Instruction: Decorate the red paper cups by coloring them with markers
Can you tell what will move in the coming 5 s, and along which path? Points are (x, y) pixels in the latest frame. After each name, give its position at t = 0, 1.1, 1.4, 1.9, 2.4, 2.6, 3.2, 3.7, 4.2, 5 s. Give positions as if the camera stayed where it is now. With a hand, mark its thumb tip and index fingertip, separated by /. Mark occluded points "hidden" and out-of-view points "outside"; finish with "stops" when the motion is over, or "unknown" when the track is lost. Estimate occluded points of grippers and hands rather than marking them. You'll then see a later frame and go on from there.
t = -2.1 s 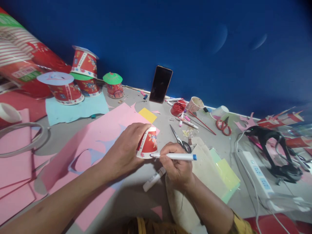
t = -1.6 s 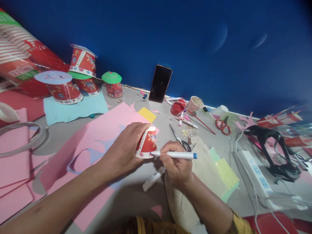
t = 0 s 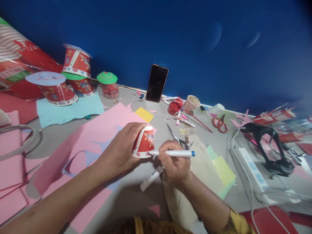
red patterned paper cup: (144, 142) (145, 142) (145, 142) (144, 142) (145, 143) (145, 143) (145, 142) (145, 142) (145, 142) (146, 136)
left hand: (151, 150)/(150, 128) (152, 150)/(151, 129) (151, 151)/(151, 129) (152, 150)/(151, 129) (151, 151)/(151, 129) (152, 151)/(151, 129) (153, 151)/(151, 129) (152, 152)/(150, 130) (152, 151)/(151, 130) (154, 153)/(142, 122)
right hand: (160, 151)/(159, 155) (160, 149)/(159, 153) (159, 151)/(158, 154) (161, 151)/(159, 155) (160, 151)/(158, 154) (158, 151)/(157, 155) (164, 149)/(162, 154) (162, 151)/(161, 157) (161, 152)/(160, 157) (159, 149)/(161, 146)

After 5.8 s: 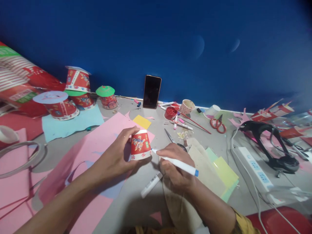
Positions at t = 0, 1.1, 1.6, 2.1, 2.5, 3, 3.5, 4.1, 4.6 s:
white marker with blue end: (175, 162) (167, 160) (168, 158) stops
right hand: (161, 160)/(154, 155) (153, 159)/(153, 162) (155, 157)/(154, 160) (156, 155)/(155, 160) (155, 157)/(155, 161) (155, 158)/(155, 162) (155, 159)/(154, 163) (156, 155)/(156, 160) (155, 157)/(155, 159)

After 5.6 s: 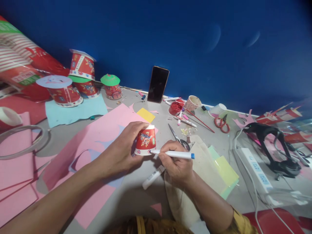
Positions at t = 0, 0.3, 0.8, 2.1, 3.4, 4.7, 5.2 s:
white marker with blue end: (173, 153) (171, 154) (171, 154) (174, 151) (175, 147) (174, 150) (171, 152)
left hand: (148, 150)/(150, 127) (147, 150)/(150, 127) (147, 150)/(150, 127) (145, 149)/(151, 126) (142, 149)/(143, 121) stops
right hand: (159, 151)/(159, 155) (158, 152)/(157, 156) (158, 152)/(158, 157) (160, 149)/(160, 154) (165, 144)/(163, 149) (162, 148)/(160, 152) (159, 149)/(158, 154)

